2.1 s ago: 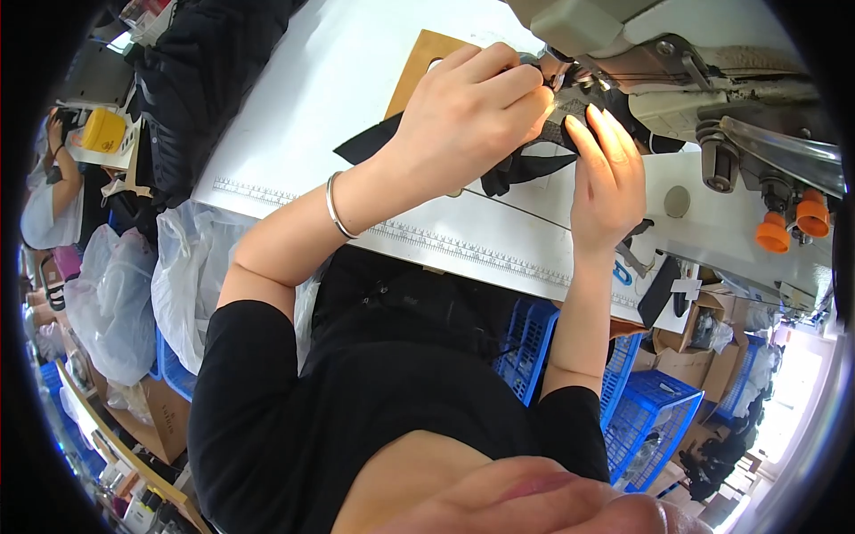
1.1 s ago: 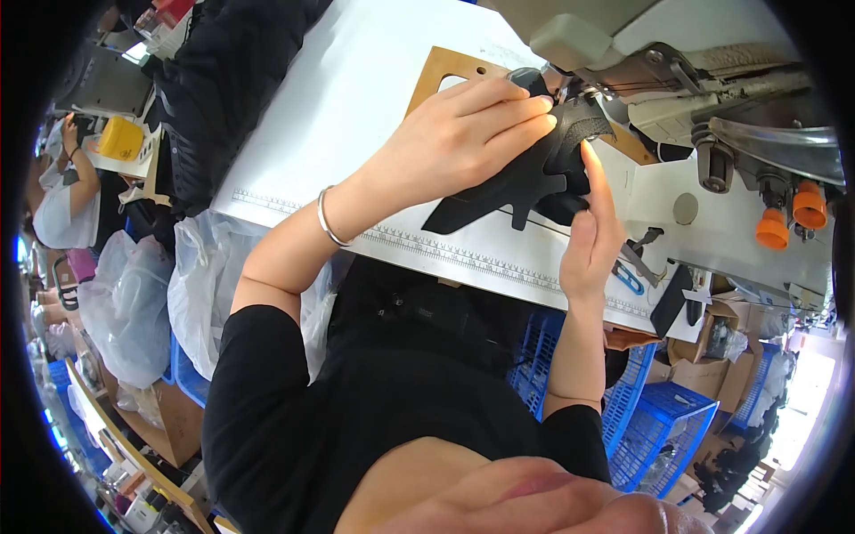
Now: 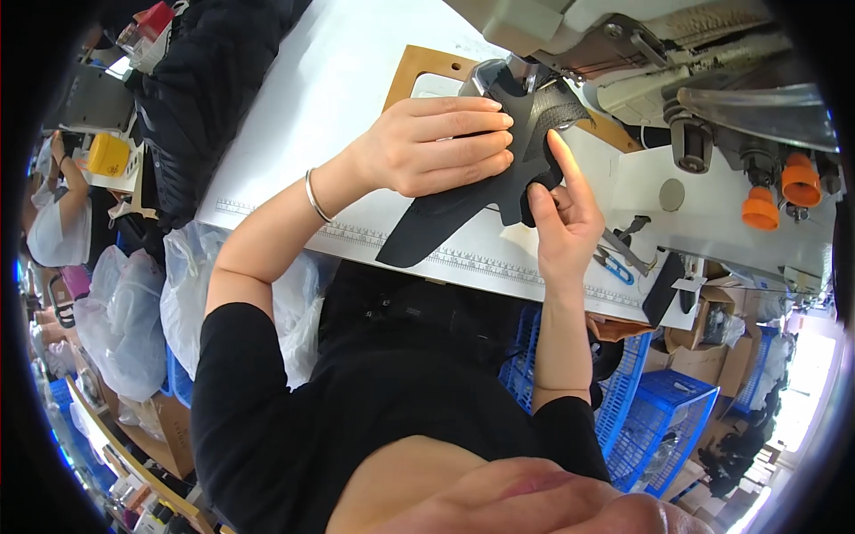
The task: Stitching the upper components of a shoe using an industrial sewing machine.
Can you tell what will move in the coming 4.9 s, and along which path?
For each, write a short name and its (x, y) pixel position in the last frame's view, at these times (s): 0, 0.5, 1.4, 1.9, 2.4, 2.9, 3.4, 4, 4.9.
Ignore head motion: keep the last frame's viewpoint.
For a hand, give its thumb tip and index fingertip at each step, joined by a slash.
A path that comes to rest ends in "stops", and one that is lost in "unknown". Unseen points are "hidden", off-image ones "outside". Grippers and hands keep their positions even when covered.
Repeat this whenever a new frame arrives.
black shoe upper: (526, 144) (532, 139) (526, 137) (548, 123) (547, 112) (543, 108) (545, 105) (486, 96) (486, 71)
left hand: (483, 158)/(499, 151) (485, 152)/(501, 146) (488, 121)/(517, 104) (479, 161)/(521, 135) (504, 153)/(530, 125) (511, 152)/(532, 125) (519, 144)/(534, 120) (526, 141)/(532, 118) (521, 132)/(514, 110)
right hand: (524, 191)/(546, 136) (531, 183)/(557, 134) (548, 139)/(564, 95) (544, 149)/(570, 99) (536, 155)/(565, 116) (545, 153)/(559, 115) (547, 149)/(558, 112) (580, 125)/(565, 104) (561, 140)/(551, 110)

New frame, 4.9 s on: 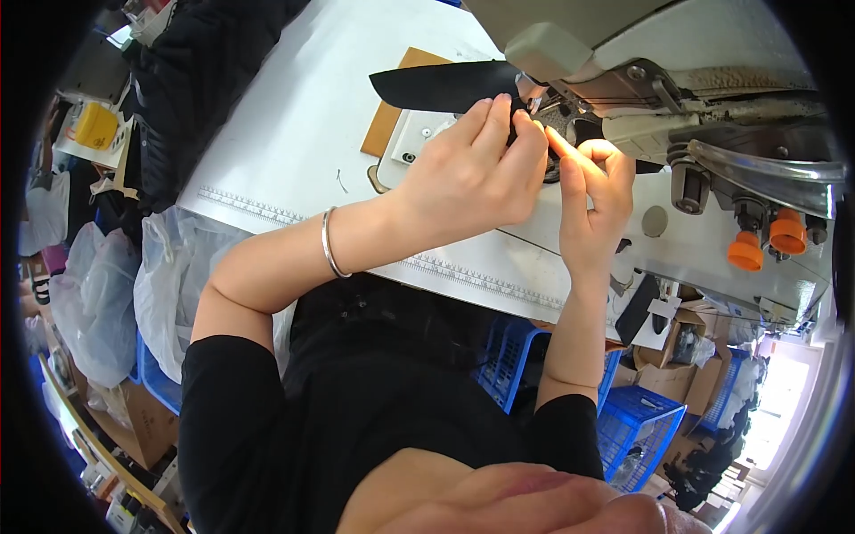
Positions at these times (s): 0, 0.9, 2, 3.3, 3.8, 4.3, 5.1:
black shoe upper: (492, 85) (556, 118) (546, 127) (466, 217) (454, 224) (494, 198) (447, 223)
left hand: (518, 150)/(515, 127) (497, 160)/(522, 138) (481, 131)/(503, 116) (465, 96)/(509, 94) (459, 86)/(505, 92) (486, 118)/(519, 116) (501, 130)/(515, 104)
right hand: (556, 161)/(550, 131) (578, 162)/(553, 123) (559, 202)/(544, 148) (554, 180)/(544, 131) (539, 184)/(539, 132) (570, 166)/(563, 121) (527, 189)/(545, 132)

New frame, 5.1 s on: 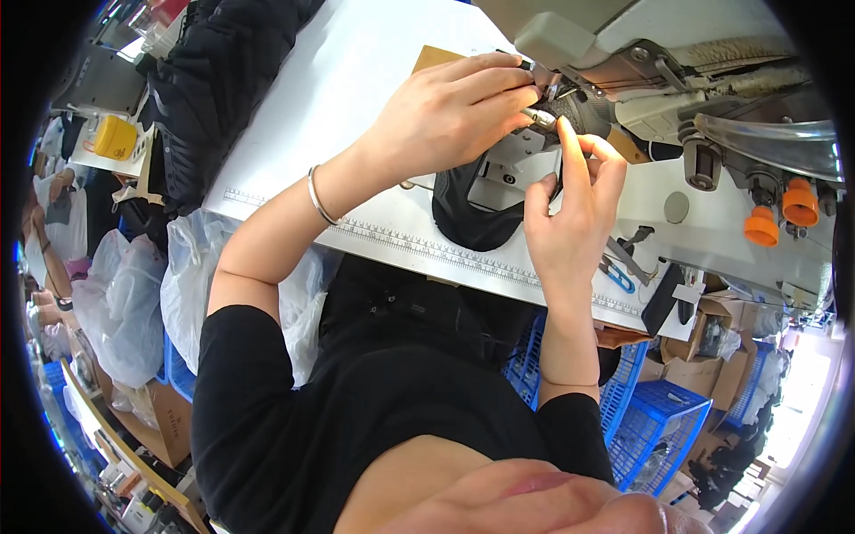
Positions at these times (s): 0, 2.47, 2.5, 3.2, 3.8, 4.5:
black shoe upper: (470, 214) (466, 219) (466, 218) (465, 219) (474, 221) (492, 217)
right hand: (547, 178)/(561, 121) (549, 191)/(557, 128) (548, 191)/(557, 128) (548, 192)/(553, 131) (566, 185)/(560, 125) (573, 172)/(566, 120)

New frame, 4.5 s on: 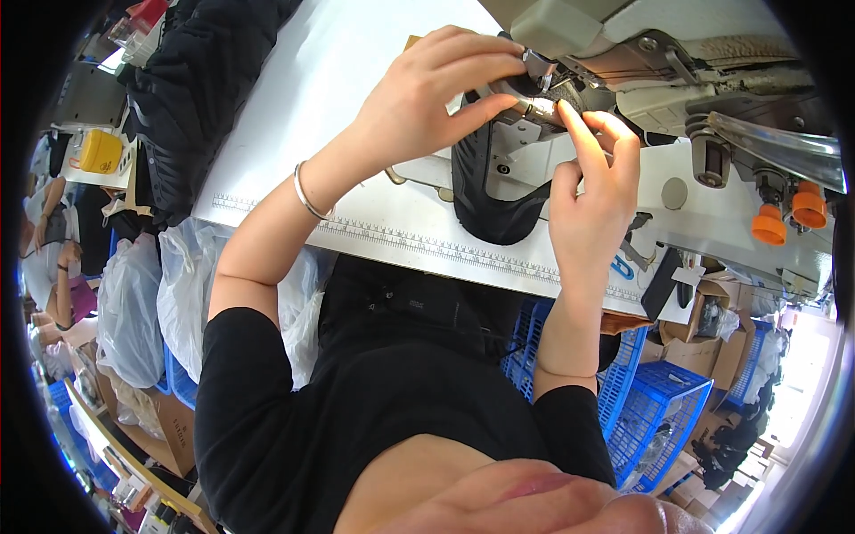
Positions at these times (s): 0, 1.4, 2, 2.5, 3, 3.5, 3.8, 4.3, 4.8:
black shoe upper: (489, 211) (531, 210) (529, 212) (529, 213) (529, 214) (513, 216) (513, 218) (525, 215) (526, 212)
left hand: (505, 108)/(517, 75) (482, 93)/(518, 83) (475, 88)/(511, 82) (472, 87)/(511, 83) (476, 89)/(510, 84) (471, 89)/(505, 82) (460, 90)/(490, 84) (474, 85)/(509, 81) (485, 71)/(509, 59)
right hand: (570, 162)/(563, 109) (814, 304)/(810, 302) (811, 307)/(804, 302) (810, 306)/(807, 302) (806, 303)/(797, 280) (804, 304)/(806, 307) (809, 310)/(811, 317) (820, 303)/(811, 301) (814, 299)/(807, 296)

